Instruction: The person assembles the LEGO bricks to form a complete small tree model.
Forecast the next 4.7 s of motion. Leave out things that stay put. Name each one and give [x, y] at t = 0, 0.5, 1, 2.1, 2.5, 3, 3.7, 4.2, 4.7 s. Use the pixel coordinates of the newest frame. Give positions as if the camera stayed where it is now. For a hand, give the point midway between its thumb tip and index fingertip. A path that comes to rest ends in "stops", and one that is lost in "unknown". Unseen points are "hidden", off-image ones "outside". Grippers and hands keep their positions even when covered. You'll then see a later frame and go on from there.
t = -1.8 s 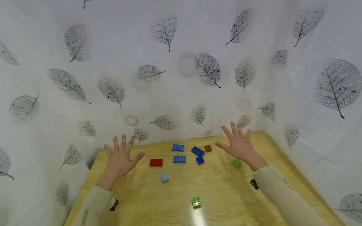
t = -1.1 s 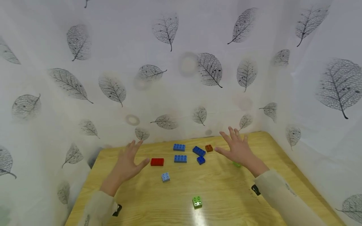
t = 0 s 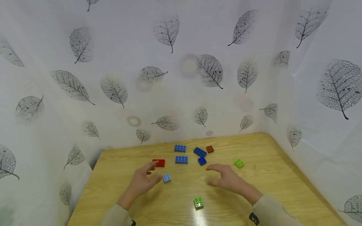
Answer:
pale blue square brick: [167, 178] [167, 178] [167, 178] [167, 178] [171, 179] [178, 184] [188, 193] [192, 195] [195, 196]
left hand: [160, 170] [165, 175] [164, 177] [166, 180] [170, 181] [178, 186] [188, 196] [193, 199] [195, 200]
right hand: [207, 176] [202, 193] [200, 200] stops

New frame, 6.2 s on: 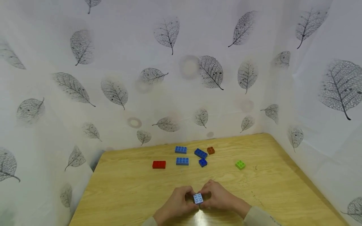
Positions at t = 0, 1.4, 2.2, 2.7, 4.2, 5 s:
dark blue square brick: [203, 163] [203, 163] [203, 163] [204, 164] [203, 168] [200, 185]
right hand: [198, 202] [206, 164] [203, 163] [204, 165] [202, 170] [200, 187]

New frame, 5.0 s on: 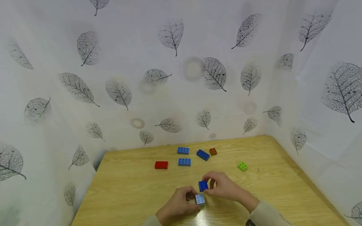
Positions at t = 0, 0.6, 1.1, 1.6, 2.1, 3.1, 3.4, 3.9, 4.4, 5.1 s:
dark blue square brick: [203, 186] [202, 196] [201, 197] stops
left hand: [199, 202] [199, 203] [199, 203] [199, 202] [199, 203] [194, 197] [177, 178] [162, 165] stops
right hand: [202, 188] [202, 197] [200, 199] stops

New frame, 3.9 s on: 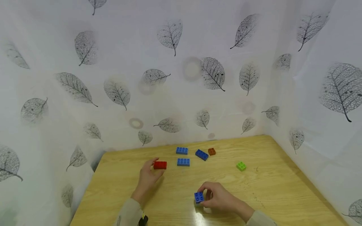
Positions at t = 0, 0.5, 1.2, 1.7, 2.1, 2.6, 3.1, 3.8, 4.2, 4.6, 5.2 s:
red rectangular brick: [160, 165] [160, 165] [160, 166] [161, 165] [165, 169] [173, 175] [179, 182] [187, 190] [189, 193] [191, 195] [192, 196]
left hand: [160, 165] [160, 164] [160, 165] [161, 167] [166, 171] [174, 176] [180, 183] [188, 192] [190, 195] [192, 198] [192, 200]

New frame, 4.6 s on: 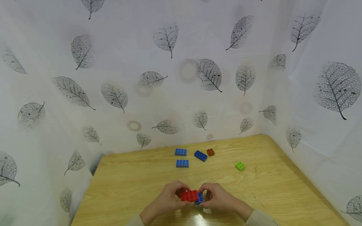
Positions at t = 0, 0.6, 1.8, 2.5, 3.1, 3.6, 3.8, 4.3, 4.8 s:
right hand: [198, 201] [198, 201] [194, 200] [201, 178] [201, 157] [202, 156] [201, 156] [201, 157] [200, 159]

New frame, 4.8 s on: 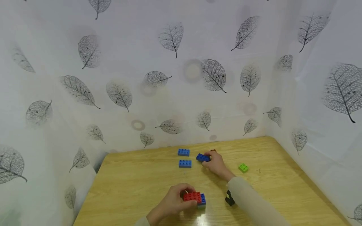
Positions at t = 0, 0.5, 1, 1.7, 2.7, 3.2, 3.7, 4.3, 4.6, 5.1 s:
dark blue rectangular brick: [203, 158] [203, 164] [205, 173] [208, 183] [209, 195] stops
right hand: [203, 160] [203, 165] [206, 175] [210, 186] [208, 197] [203, 198] stops

